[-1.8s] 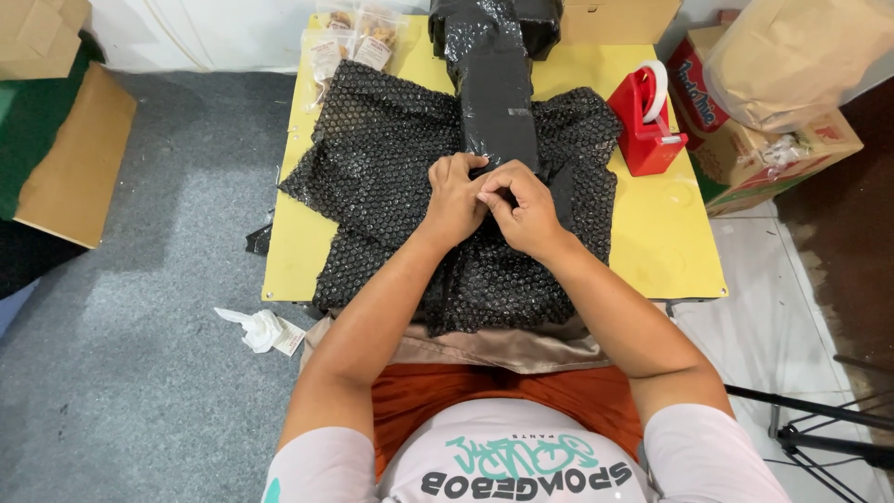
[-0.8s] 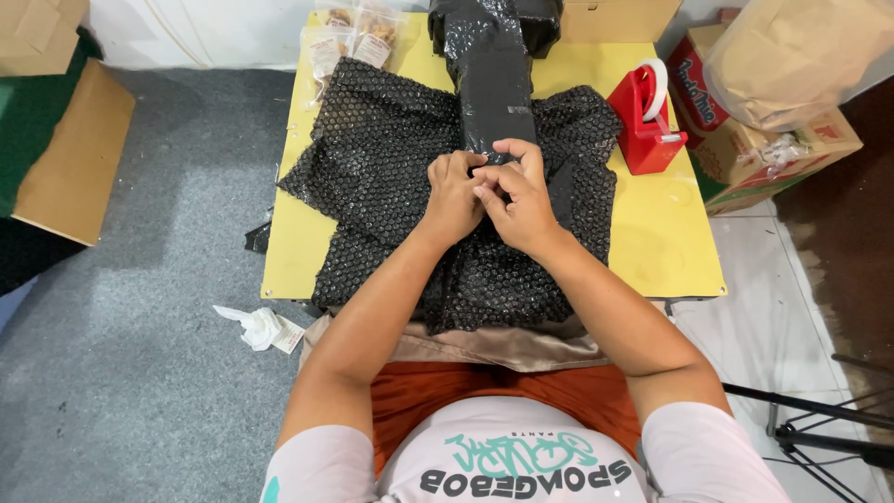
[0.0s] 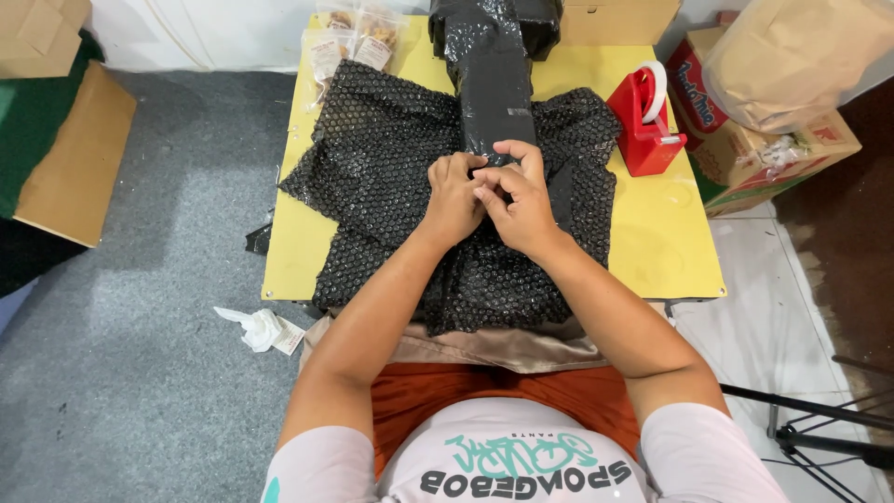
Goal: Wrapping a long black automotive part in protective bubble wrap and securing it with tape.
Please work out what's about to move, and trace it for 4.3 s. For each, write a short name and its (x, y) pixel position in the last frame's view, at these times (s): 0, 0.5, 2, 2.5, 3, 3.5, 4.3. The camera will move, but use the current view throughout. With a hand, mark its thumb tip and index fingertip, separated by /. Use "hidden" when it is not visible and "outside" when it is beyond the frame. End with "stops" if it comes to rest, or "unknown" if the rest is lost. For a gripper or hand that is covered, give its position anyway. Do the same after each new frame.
strip of clear tape: hidden hidden (489, 172) (508, 183) (522, 177) (514, 177) (510, 185)
left hand: (492, 187)/(487, 183) (492, 188)/(491, 180) (495, 189)/(496, 179) (498, 188)/(506, 171) (499, 184)/(509, 167) (499, 186)/(509, 167) (499, 187)/(505, 154)
right hand: (480, 184)/(479, 175) (481, 188)/(482, 182) (481, 190)/(481, 193) (523, 184)/(522, 182) (536, 178)/(547, 158) (516, 189)/(542, 134) (520, 162)/(534, 145)

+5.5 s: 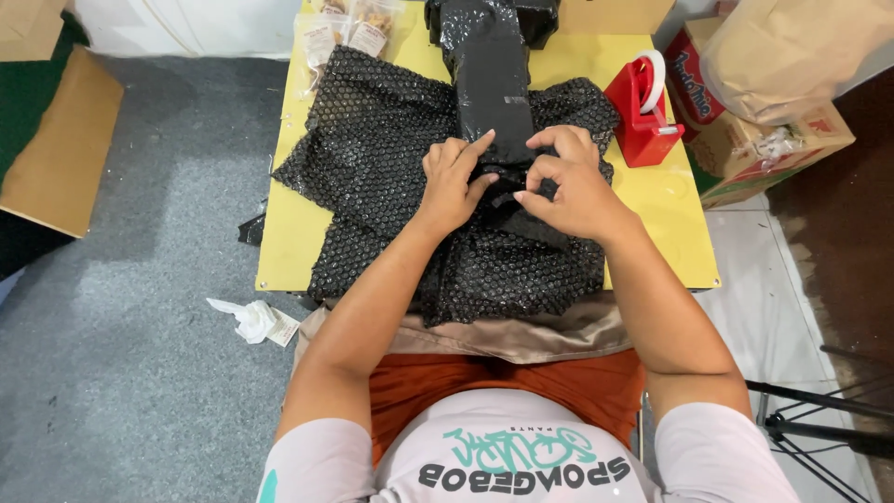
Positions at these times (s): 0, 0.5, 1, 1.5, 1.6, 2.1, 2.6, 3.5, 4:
left hand: (494, 175)/(490, 133) (496, 176)/(491, 138) (495, 176)/(490, 137) (496, 177)/(489, 139) (495, 175)/(489, 139) (494, 175)/(489, 139) (495, 171)/(495, 148) stops
right hand: (522, 196)/(537, 194) (516, 178)/(533, 192) (514, 178)/(532, 197) (507, 181)/(518, 190) (505, 180)/(518, 189) (504, 180)/(514, 184) (508, 168)/(514, 177) (507, 180)/(515, 177) (517, 161)/(533, 162)

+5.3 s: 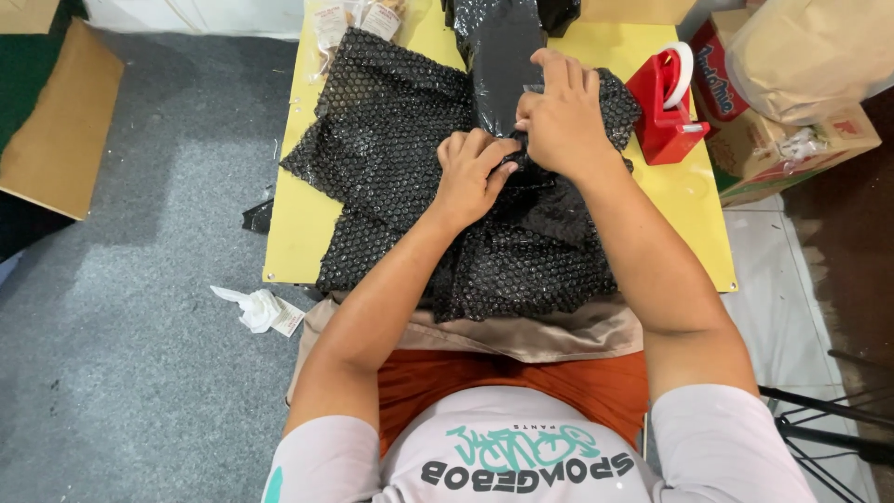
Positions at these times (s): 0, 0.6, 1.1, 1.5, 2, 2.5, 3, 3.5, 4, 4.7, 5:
long black plastic-wrapped package: (506, 70) (511, 78) (513, 75) (515, 73) (542, 73) (567, 77) (542, 79) (538, 86) (485, 100) stops
strip of clear tape: hidden hidden hidden (522, 140) (512, 145) (492, 111) (457, 97) (466, 86) (428, 54) (432, 54) (450, 49)
left hand: (513, 164)/(517, 147) (516, 166)/(525, 152) (518, 167)/(519, 151) (515, 167)/(483, 124) (503, 162)/(492, 123) (479, 147)/(442, 110) (465, 131)/(435, 110) (457, 137)/(433, 116) (453, 125)/(430, 116) (467, 135)/(446, 119) (480, 144)/(455, 116)
right hand: (522, 122)/(527, 128) (521, 130)/(525, 86) (513, 140)/(526, 86) (553, 106)/(540, 110) (581, 95)/(567, 99) (562, 101)/(585, 98) (573, 96)/(572, 110) (585, 98)/(601, 82) (549, 164)/(540, 148) (564, 132)/(563, 94) (537, 133)/(546, 150)

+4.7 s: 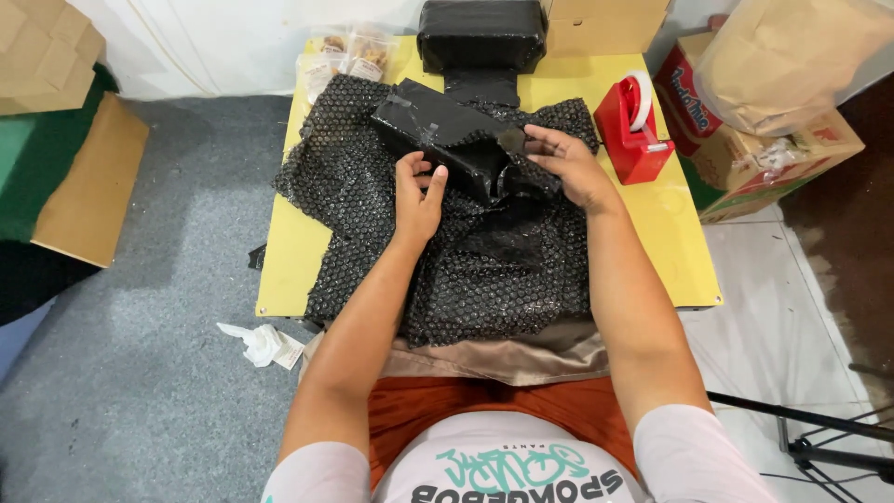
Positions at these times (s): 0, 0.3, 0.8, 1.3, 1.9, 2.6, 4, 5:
long black plastic-wrapped package: (450, 137) (447, 140) (471, 108) (469, 127) (474, 123) (467, 118) (463, 121) (466, 127)
strip of clear tape: (400, 101) (413, 96) (463, 41) (461, 68) (463, 66) (450, 63) (450, 72) (447, 75)
left hand: (438, 170)/(420, 157) (447, 177)/(425, 154) (445, 191)/(440, 144) (436, 171)/(434, 154) (458, 200)/(450, 159) (470, 206)/(449, 197) (487, 250)/(480, 224) (500, 247)/(499, 242)
right hand: (529, 161)/(525, 126) (501, 164)/(514, 179) (491, 186)/(517, 174) (534, 154)/(532, 164) (506, 182)/(502, 141) (493, 253)/(484, 141) (522, 189)/(536, 182) (513, 215)/(512, 217)

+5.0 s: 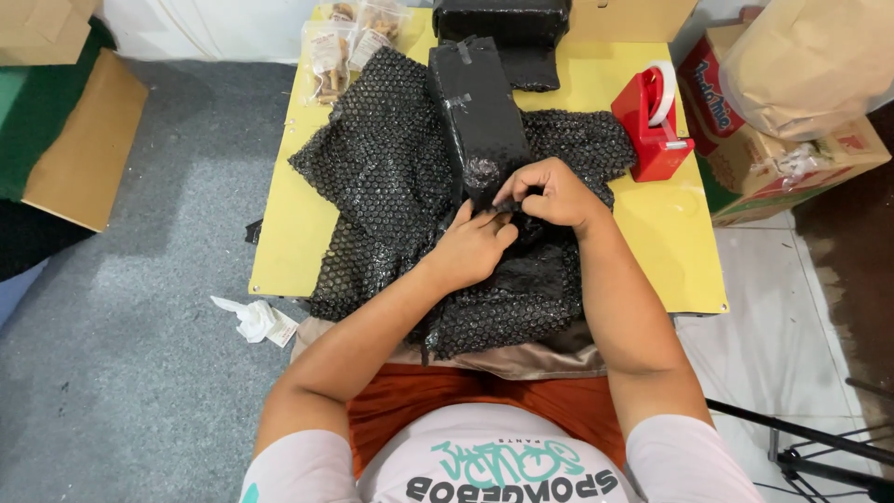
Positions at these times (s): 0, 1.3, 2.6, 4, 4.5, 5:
left hand: (506, 239)/(505, 234) (470, 160)/(467, 125) (448, 204)/(434, 201) (478, 214)/(492, 187) (498, 232)/(490, 178) (503, 249)/(484, 176)
right hand: (523, 207)/(522, 209) (488, 201)/(481, 199) (494, 231)/(465, 203) (502, 239)/(490, 232) (507, 251)/(496, 240) (511, 234)/(488, 220)

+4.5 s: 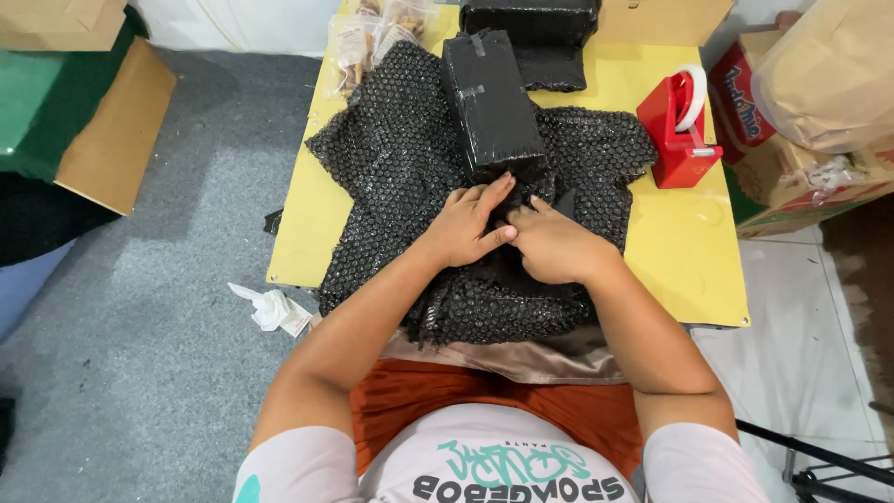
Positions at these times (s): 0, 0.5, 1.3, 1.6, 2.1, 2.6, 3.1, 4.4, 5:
left hand: (517, 233)/(512, 178) (521, 250)/(505, 176) (523, 255)/(506, 202) (521, 252)/(503, 200) (522, 253)/(504, 201) (522, 260)/(505, 209) (518, 259)/(504, 215) (470, 212)/(494, 181) (494, 211)/(499, 185)
right hand: (525, 252)/(514, 241) (530, 236)/(507, 221) (543, 187)/(548, 190) (554, 203)/(560, 180) (542, 196)/(549, 192) (516, 199)/(521, 200) (534, 220)/(505, 178) (527, 204)/(497, 191) (514, 190)/(509, 199)

